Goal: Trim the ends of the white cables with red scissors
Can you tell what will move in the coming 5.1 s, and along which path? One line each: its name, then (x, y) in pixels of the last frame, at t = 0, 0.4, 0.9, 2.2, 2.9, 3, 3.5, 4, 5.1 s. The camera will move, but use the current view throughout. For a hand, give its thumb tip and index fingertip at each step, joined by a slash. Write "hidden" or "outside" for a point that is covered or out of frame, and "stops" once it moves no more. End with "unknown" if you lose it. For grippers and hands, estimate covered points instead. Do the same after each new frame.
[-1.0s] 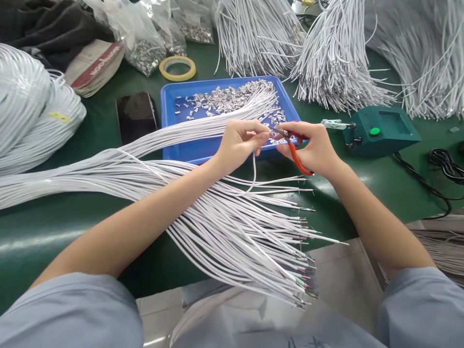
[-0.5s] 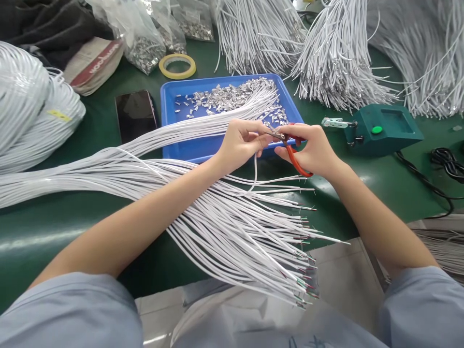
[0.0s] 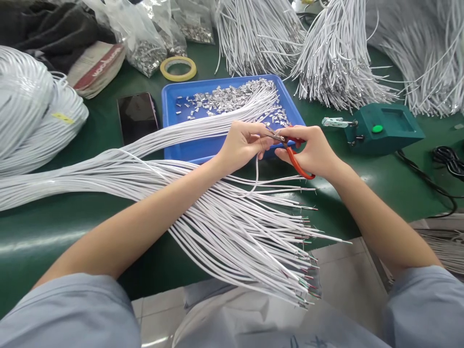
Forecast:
red-handled scissors: (288, 147) (293, 141) (309, 138) (310, 132) (304, 140) (303, 139) (315, 123) (323, 112) (326, 115)
white cable: (257, 173) (257, 167) (267, 171) (267, 173) (265, 172) (266, 173) (269, 185) (275, 186) (275, 188)
left hand: (285, 142)/(279, 145) (279, 130)/(271, 138) (293, 150)/(280, 151) (294, 152)/(282, 156) (294, 151)/(278, 151) (294, 150)/(279, 151) (293, 172)/(287, 166) (282, 183)/(285, 181) (229, 130)/(231, 132)
right hand: (278, 153)/(268, 143) (282, 147)/(276, 138) (275, 139)/(288, 130) (280, 129)/(283, 121) (279, 141)/(283, 129) (278, 140)/(283, 128) (297, 125)/(301, 112) (307, 117)/(311, 106) (311, 114)/(317, 105)

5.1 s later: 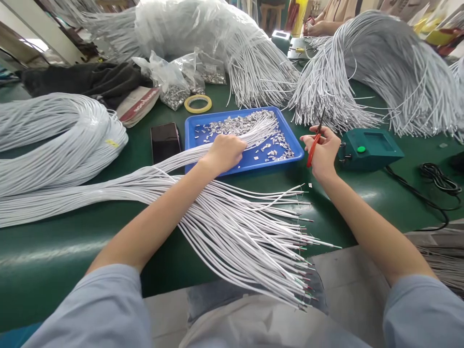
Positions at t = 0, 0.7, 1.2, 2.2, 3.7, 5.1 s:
red-handled scissors: (317, 138) (317, 139) (316, 139) (298, 150) (300, 152) (301, 149)
white cable: hidden (254, 142) (297, 187) (265, 177) stops
left hand: (238, 150)/(239, 152) (248, 140)/(250, 145) (308, 191)/(305, 195) (286, 165)/(277, 165) (286, 162)/(275, 166) (288, 164)/(280, 168)
right hand: (304, 137)/(309, 131) (304, 136)/(308, 132) (303, 139)/(307, 132) (275, 157)/(286, 146) (277, 155)/(285, 145) (280, 160)/(287, 143)

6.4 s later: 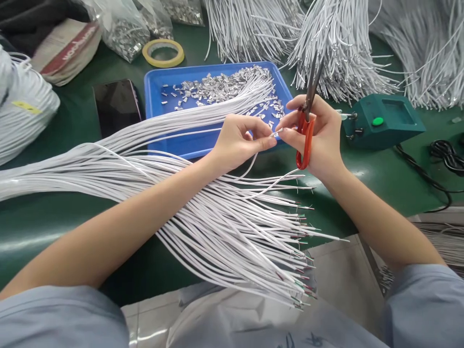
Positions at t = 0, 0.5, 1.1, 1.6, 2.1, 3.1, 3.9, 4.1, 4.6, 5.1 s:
red-handled scissors: (307, 118) (307, 123) (308, 119) (288, 132) (296, 129) (303, 126) (306, 122) stops
left hand: (283, 143)/(269, 143) (278, 146)/(265, 145) (282, 131)/(268, 130) (270, 125)/(271, 131) (276, 131)/(270, 139) (283, 148)/(277, 146) (285, 146)/(279, 152) (286, 147)/(280, 151) (287, 147)/(280, 148) (286, 146)/(281, 146)
right hand: (274, 129)/(281, 111) (274, 135)/(285, 118) (283, 118)/(292, 107) (269, 136)/(272, 120) (271, 131)/(276, 116) (275, 126)/(281, 116) (276, 125)/(275, 110) (275, 127)/(280, 115) (277, 126)/(284, 117) (278, 124)/(278, 110)

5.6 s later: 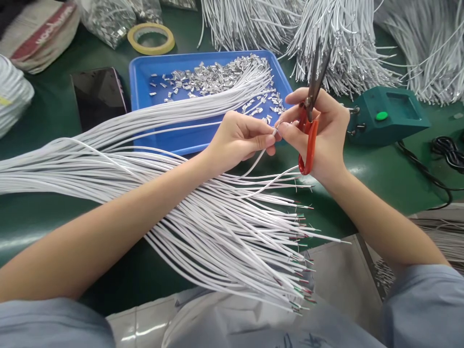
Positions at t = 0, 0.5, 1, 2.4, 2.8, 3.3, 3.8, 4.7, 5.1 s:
red-handled scissors: (310, 115) (310, 114) (290, 125) (285, 130) (309, 113) (311, 112) (314, 110) (313, 112) (317, 114)
white cable: (258, 159) (257, 159) (244, 152) (240, 148) (250, 159) (253, 160) (258, 161) stops
left hand: (281, 141)/(281, 145) (284, 140)/(280, 145) (270, 110)/(268, 126) (260, 98)/(258, 119) (288, 133)/(274, 139) (291, 135)/(274, 137) (292, 143)/(277, 139) (289, 138)/(278, 138) (287, 141)/(281, 142)
right hand: (276, 115)/(277, 104) (278, 118)/(283, 106) (267, 130)/(270, 109) (272, 134)/(267, 122) (275, 124)/(285, 102) (274, 125)/(286, 104) (283, 129)/(292, 105) (275, 121)/(288, 105) (276, 120)/(291, 105)

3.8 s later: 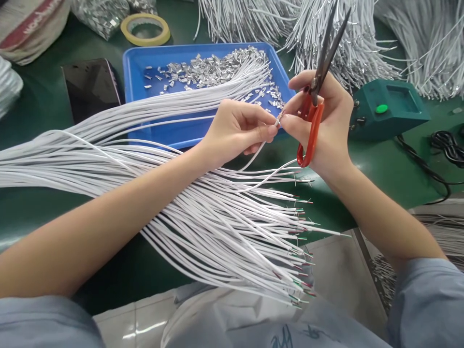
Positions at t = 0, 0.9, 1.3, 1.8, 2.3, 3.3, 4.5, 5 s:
red-handled scissors: (314, 100) (313, 102) (316, 103) (318, 102) (319, 102) (320, 97) (328, 107) (330, 107)
left hand: (291, 135)/(276, 131) (288, 130)/(276, 130) (285, 133)/(279, 135) (293, 135)/(277, 141) (294, 136)/(275, 144) (292, 136)/(273, 135) (290, 129)/(272, 136) (289, 123)/(273, 132)
right hand: (281, 121)/(291, 94) (274, 113)/(286, 95) (275, 110)/(289, 94) (281, 114)/(290, 98) (279, 116)/(290, 96) (282, 112)/(289, 96) (287, 114)/(299, 90) (289, 112)/(300, 91)

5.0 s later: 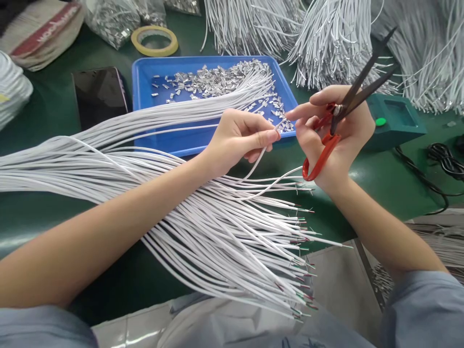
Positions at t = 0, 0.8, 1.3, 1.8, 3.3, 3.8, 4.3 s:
red-handled scissors: (334, 123) (326, 126) (315, 127) (319, 130) (283, 136) (283, 137) (290, 132)
white cable: (258, 159) (249, 158) (250, 158) (250, 158) (249, 156) (249, 158) (246, 148)
left hand: (293, 135)/(277, 142) (277, 128)/(274, 140) (285, 129)/(277, 143) (286, 129)/(276, 145) (279, 121)/(269, 139) (283, 123)/(266, 141) (267, 102)/(263, 125)
right hand: (294, 126)/(305, 107) (295, 122)/(297, 111) (291, 123)/(292, 113) (291, 125)/(294, 116) (270, 143)/(266, 126) (268, 145)/(263, 127) (277, 137)/(274, 127)

